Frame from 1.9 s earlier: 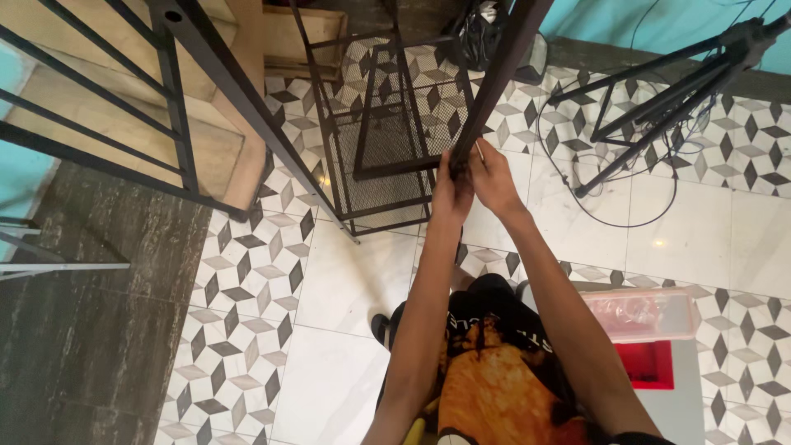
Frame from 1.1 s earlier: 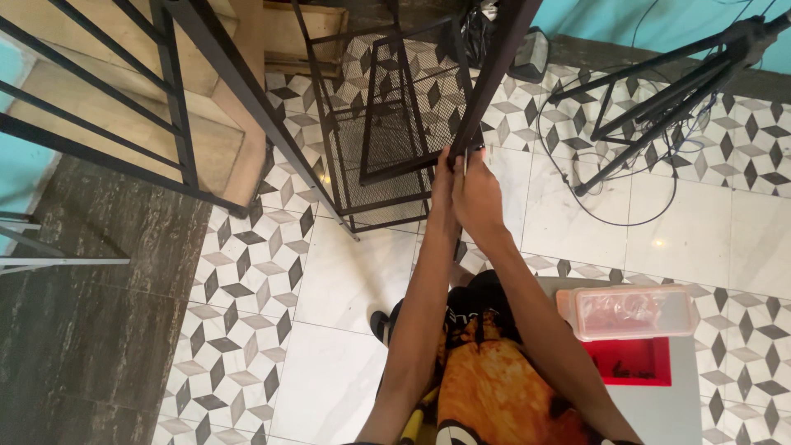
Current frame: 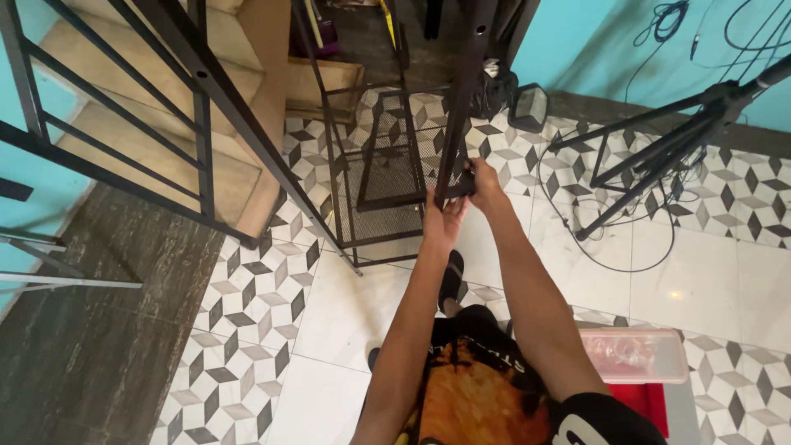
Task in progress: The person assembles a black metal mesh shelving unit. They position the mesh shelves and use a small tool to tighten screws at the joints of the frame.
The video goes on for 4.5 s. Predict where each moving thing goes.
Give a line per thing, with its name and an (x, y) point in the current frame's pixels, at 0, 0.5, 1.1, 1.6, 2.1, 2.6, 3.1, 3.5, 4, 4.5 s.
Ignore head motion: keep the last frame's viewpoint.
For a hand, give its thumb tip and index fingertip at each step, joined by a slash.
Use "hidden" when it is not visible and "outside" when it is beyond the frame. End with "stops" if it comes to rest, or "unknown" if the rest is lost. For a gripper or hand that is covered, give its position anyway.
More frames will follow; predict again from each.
black metal mesh shelf: (412, 146) (473, 134) (575, 190) (592, 283) (652, 425) outside outside outside outside outside
small silver hex key: hidden hidden hidden (651, 363) outside outside outside outside outside outside
left hand: (429, 185)/(447, 183) (412, 205)/(443, 194) (495, 223)/(504, 220) (489, 281)/(493, 285) (572, 401)/(565, 380) outside outside outside outside (473, 414)/(476, 403)
right hand: (471, 153)/(465, 161) (513, 117)/(501, 127) (640, 220)/(626, 222) (642, 360)/(618, 358) outside outside outside outside outside outside

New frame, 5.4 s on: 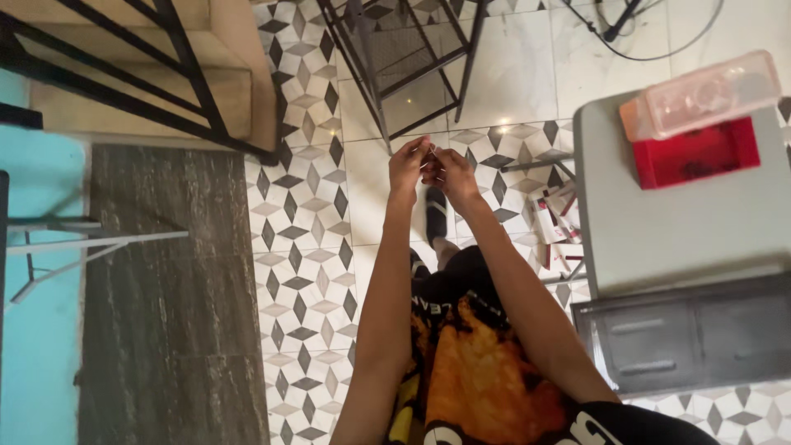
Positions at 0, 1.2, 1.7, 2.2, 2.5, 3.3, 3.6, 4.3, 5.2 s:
small silver hex key: (433, 155) (408, 145) (412, 149) (414, 142) (418, 142) (416, 142) (415, 141) (417, 135) (415, 135)
left hand: (425, 142)/(427, 141) (398, 126)/(411, 126) (397, 138)/(409, 127) (395, 135)/(408, 130) (395, 129)/(407, 117) stops
right hand: (440, 150)/(432, 157) (413, 149)/(409, 152) (417, 153)/(413, 155) (419, 145)/(413, 154) (417, 149)/(412, 150) (413, 143)/(408, 147) (410, 143)/(405, 147) (414, 132)/(412, 134) (404, 137)/(415, 134)

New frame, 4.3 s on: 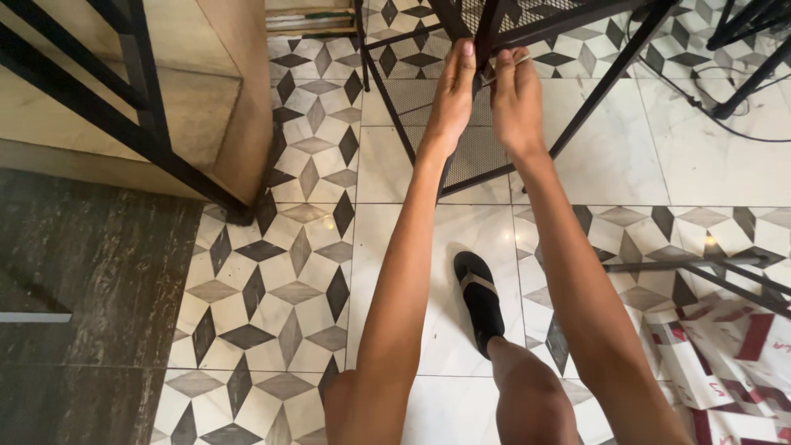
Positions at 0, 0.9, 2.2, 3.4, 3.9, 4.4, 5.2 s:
small silver hex key: (510, 67) (510, 61) (479, 84) (475, 80) stops
left hand: (468, 46)/(490, 43) (470, 46)/(496, 50) (462, 48)/(476, 49) (462, 45)/(478, 64) stops
right hand: (509, 53)/(498, 71) (485, 65)/(507, 63) (477, 87)/(467, 95) (479, 83)/(456, 93) (469, 88)/(461, 97) (466, 90)/(472, 106) (468, 85)/(462, 89)

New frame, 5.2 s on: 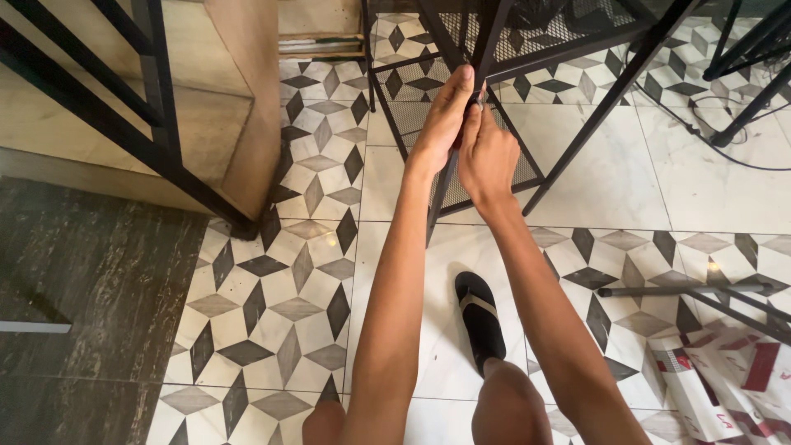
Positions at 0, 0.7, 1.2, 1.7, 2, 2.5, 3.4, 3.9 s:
right hand: (474, 108)/(468, 112) (474, 115)/(483, 130) (469, 121)/(469, 136) (477, 112)/(477, 123) (475, 113)/(480, 139) (484, 125)/(497, 113) (481, 99)/(501, 86) (467, 123)/(464, 110)

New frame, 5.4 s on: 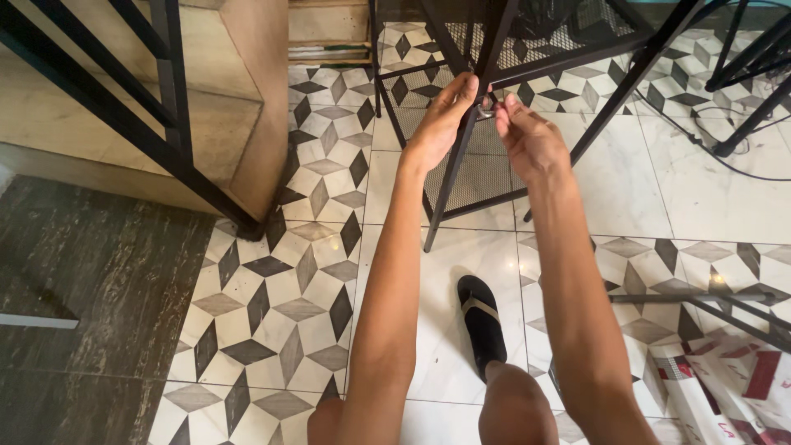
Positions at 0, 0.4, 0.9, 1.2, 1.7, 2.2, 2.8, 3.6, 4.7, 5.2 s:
small silver hex key: (489, 109) (482, 102) (468, 129) (477, 126) (493, 113) (485, 119) (476, 125) (474, 122) (488, 122) (482, 124)
left hand: (471, 81)/(489, 91) (469, 93)/(473, 78) (471, 84)/(484, 100) (470, 86)/(486, 96) (473, 86)/(487, 93) (466, 91)/(478, 93) (466, 89)/(479, 98) (468, 86)/(482, 96) stops
right hand: (512, 101)/(504, 102) (467, 105)/(476, 107) (450, 136)/(455, 129) (473, 143)/(470, 139) (512, 99)/(525, 89) (448, 130)/(459, 121) (484, 139)/(481, 130) (456, 134)/(459, 123) (504, 128)/(497, 127) (455, 128)/(461, 118)

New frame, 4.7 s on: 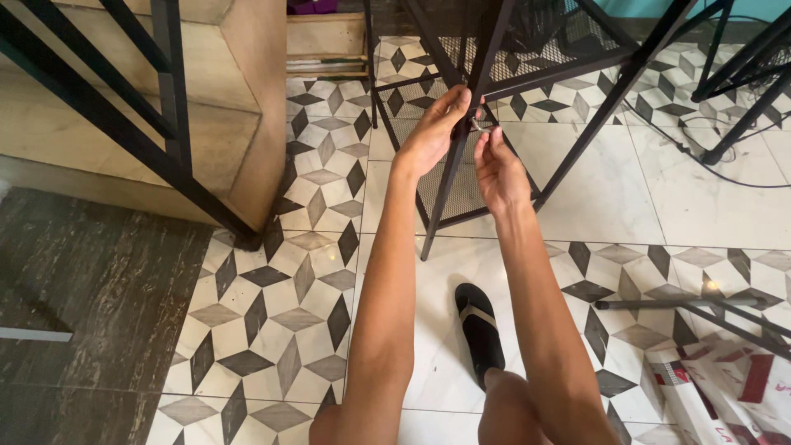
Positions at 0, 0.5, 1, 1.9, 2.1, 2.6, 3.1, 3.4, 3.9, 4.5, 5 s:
left hand: (465, 93)/(480, 99) (466, 91)/(479, 98) (466, 94)/(480, 102) (458, 98)/(463, 98) (464, 96)/(477, 105) (465, 93)/(479, 102) (461, 93)/(476, 102) (464, 95)/(478, 104) (467, 94)/(482, 98) (464, 94)/(476, 101) (460, 90)/(476, 90)
right hand: (498, 133)/(491, 132) (450, 134)/(456, 124) (456, 151)/(472, 146) (460, 141)/(464, 134) (448, 156)/(450, 145) (454, 146)/(461, 148) (478, 140)/(480, 124) (493, 122)/(504, 125) (508, 102)/(494, 106) (450, 143)/(455, 142) (546, 168)/(530, 174)

